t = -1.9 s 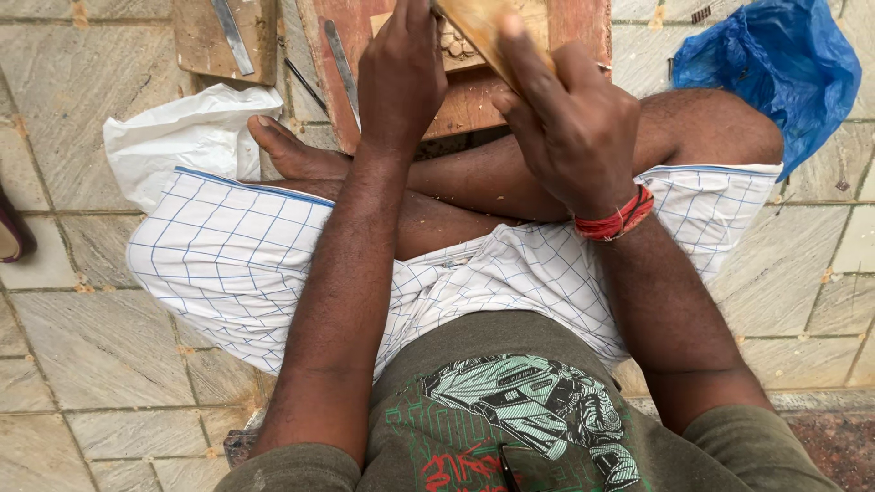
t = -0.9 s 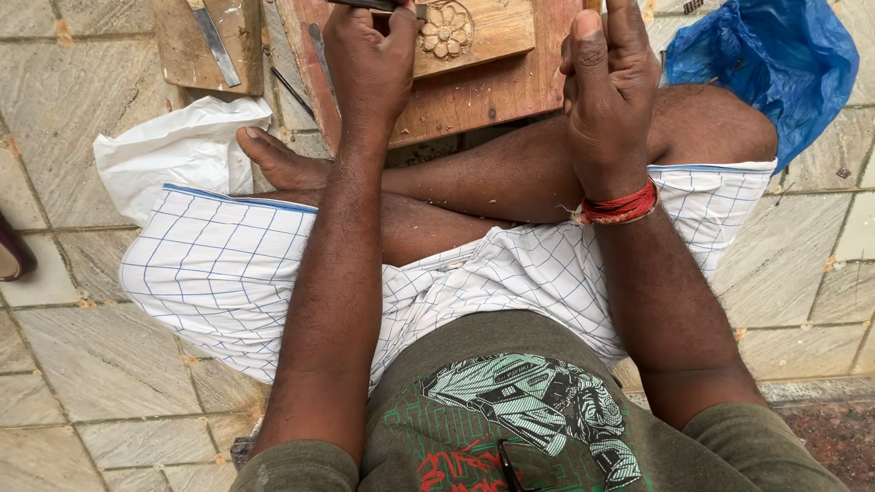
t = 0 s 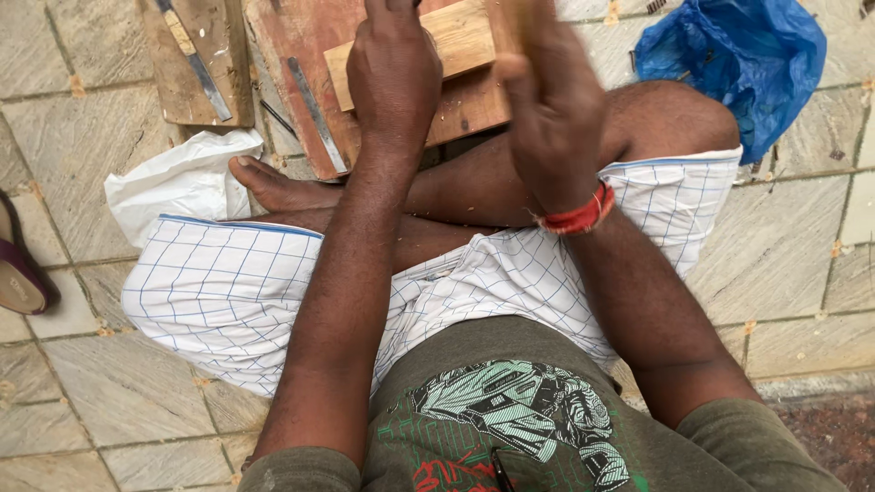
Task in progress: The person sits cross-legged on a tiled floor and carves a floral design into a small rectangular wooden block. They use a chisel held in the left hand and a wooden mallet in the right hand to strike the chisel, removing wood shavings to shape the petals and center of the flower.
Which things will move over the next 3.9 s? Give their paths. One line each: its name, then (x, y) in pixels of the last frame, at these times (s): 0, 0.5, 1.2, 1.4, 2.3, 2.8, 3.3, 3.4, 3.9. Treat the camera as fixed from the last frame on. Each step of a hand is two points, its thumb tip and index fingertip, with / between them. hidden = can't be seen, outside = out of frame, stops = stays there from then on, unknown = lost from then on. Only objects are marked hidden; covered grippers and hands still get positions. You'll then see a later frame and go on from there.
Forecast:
flat wooden mallet: (510, 27) (658, 26) outside outside outside outside outside outside hidden
dark flat-tipped metal chisel: (403, 10) outside (331, 22) (336, 13) (363, 11) (334, 22) (347, 16) (349, 15) (360, 14)
left hand: (404, 28)/outside (406, 26)/(402, 6) (363, 24)/(360, 13) (364, 14)/(346, 2) (367, 20)/(356, 19) (373, 15)/(361, 7) (362, 17)/(351, 15) (367, 16)/(355, 15) (371, 14)/(360, 14)
right hand: (511, 63)/outside (563, 53)/outside (574, 20)/outside (572, 21)/outside unknown

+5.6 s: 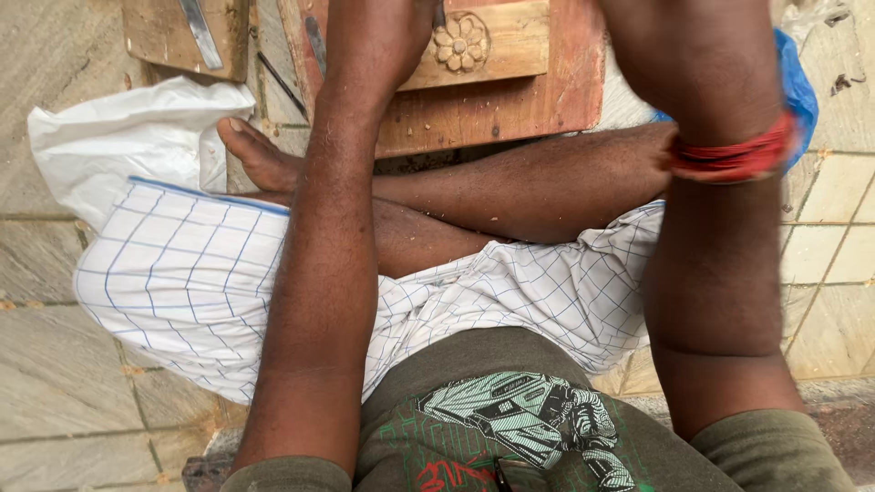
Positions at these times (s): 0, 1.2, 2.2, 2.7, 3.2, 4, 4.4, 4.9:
flat wooden mallet: hidden (612, 58) (614, 19) (609, 28) (570, 52) (622, 62) (498, 23) (566, 31)
dark flat-tipped metal chisel: (439, 16) (433, 3) (372, 12) (387, 22) (424, 11) (386, 5) (424, 16) (470, 28)
left hand: outside/(419, 0) (438, 19)/outside (414, 12)/(400, 6) (430, 13)/(419, 17) (437, 17)/(428, 4) (431, 8)/(425, 9) (456, 15)/outside (459, 26)/(461, 8)

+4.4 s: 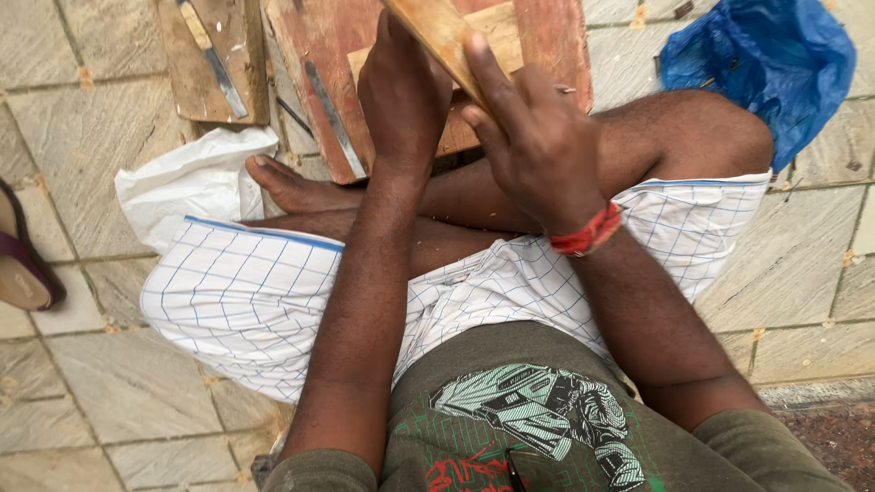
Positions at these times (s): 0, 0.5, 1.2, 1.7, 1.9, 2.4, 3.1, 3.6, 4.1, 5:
flat wooden mallet: (444, 41) (506, 37) (560, 23) (533, 45) (516, 59) (501, 46) (515, 50) outside outside outside
dark flat-tipped metal chisel: (406, 38) (450, 42) (349, 22) (389, 18) (400, 17) (392, 19) (380, 21) (362, 120) (377, 139) (377, 139)
thin black carving chisel: (295, 119) (295, 119) (295, 119) (295, 119) (295, 119) (295, 119) (295, 119) (295, 119) (297, 134) (384, 40)
left hand: (427, 35)/(408, 21) (430, 45)/(424, 29) (383, 22)/(370, 16) (408, 25)/(389, 12) (415, 26)/(396, 13) (412, 25)/(398, 8) (393, 32)/(383, 20) (383, 128)/(348, 102) (258, 111)/(256, 115) outside
right hand: (470, 120)/(491, 54) (492, 103)/(510, 44) (552, 62)/(576, 3) (519, 91)/(555, 14) (506, 112)/(553, 26) (491, 89)/(524, 10) (502, 82)/(531, 10) (650, 11)/outside (645, 12)/outside (652, 8)/outside

